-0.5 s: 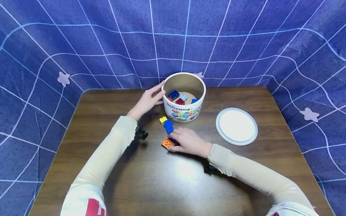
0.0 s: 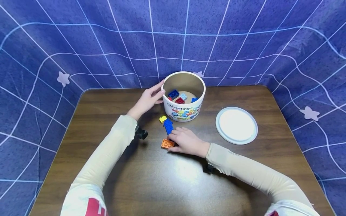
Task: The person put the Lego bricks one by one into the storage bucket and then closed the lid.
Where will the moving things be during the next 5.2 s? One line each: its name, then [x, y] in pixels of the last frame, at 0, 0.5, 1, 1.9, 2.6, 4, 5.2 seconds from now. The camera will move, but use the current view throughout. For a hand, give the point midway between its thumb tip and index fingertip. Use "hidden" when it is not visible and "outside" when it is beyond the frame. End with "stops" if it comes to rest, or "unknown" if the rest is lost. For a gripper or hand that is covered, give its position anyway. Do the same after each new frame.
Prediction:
orange Lego brick: [168, 144] [171, 146] [179, 138] [191, 103] [190, 89] [188, 99] [188, 99]
right hand: [165, 146] [169, 146] [177, 138] [190, 104] [189, 90] [196, 89] [198, 89]

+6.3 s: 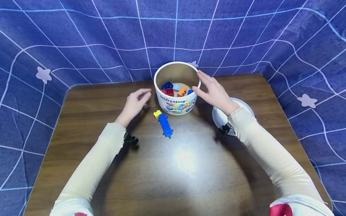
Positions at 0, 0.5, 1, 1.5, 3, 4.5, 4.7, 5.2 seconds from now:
small yellow Lego brick: [157, 113] [157, 113] [157, 113] [151, 107] [168, 78] [174, 89] stops
left hand: [147, 91] [153, 113] [152, 114] [145, 108] [162, 79] [159, 119] [160, 123] [162, 127]

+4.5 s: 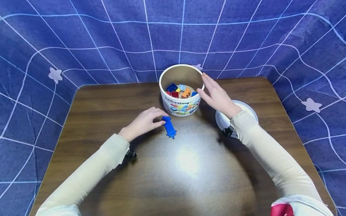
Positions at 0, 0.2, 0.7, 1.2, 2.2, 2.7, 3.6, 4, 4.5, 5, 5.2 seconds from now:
long blue Lego chassis piece: [169, 127] [170, 127] [170, 130] [171, 131] [171, 102] [179, 78] [183, 88] stops
left hand: [163, 119] [165, 124] [166, 128] [167, 131] [166, 103] [173, 80] [176, 77] [173, 80] [168, 88] [179, 101] [189, 110]
right hand: [196, 83] [197, 82] [197, 82] [197, 82] [197, 82] [197, 82] [197, 82] [197, 82] [199, 82] [217, 89] [226, 93]

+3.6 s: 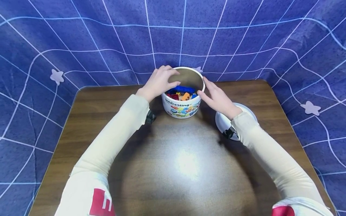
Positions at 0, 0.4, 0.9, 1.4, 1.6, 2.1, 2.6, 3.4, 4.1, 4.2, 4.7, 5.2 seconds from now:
round white bucket lid: [236, 122] [236, 122] [236, 122] [236, 122] [236, 122] [236, 122] [236, 122] [237, 122] [234, 121] [233, 120] [233, 116] [237, 109]
left hand: [176, 79] [173, 83] [169, 90] [179, 102] [189, 112] [205, 127] [210, 122] [212, 122] [209, 122] [209, 122] [208, 119] [209, 111]
right hand: [197, 84] [197, 85] [199, 85] [217, 91] [226, 96] [243, 105] [250, 111] [250, 115] [249, 113] [249, 113] [249, 107] [255, 99]

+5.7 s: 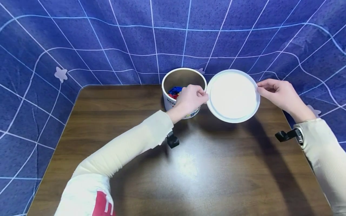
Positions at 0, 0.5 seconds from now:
round white bucket lid: [233, 96] [218, 79]
left hand: [203, 96] [188, 78]
right hand: [253, 88] [240, 73]

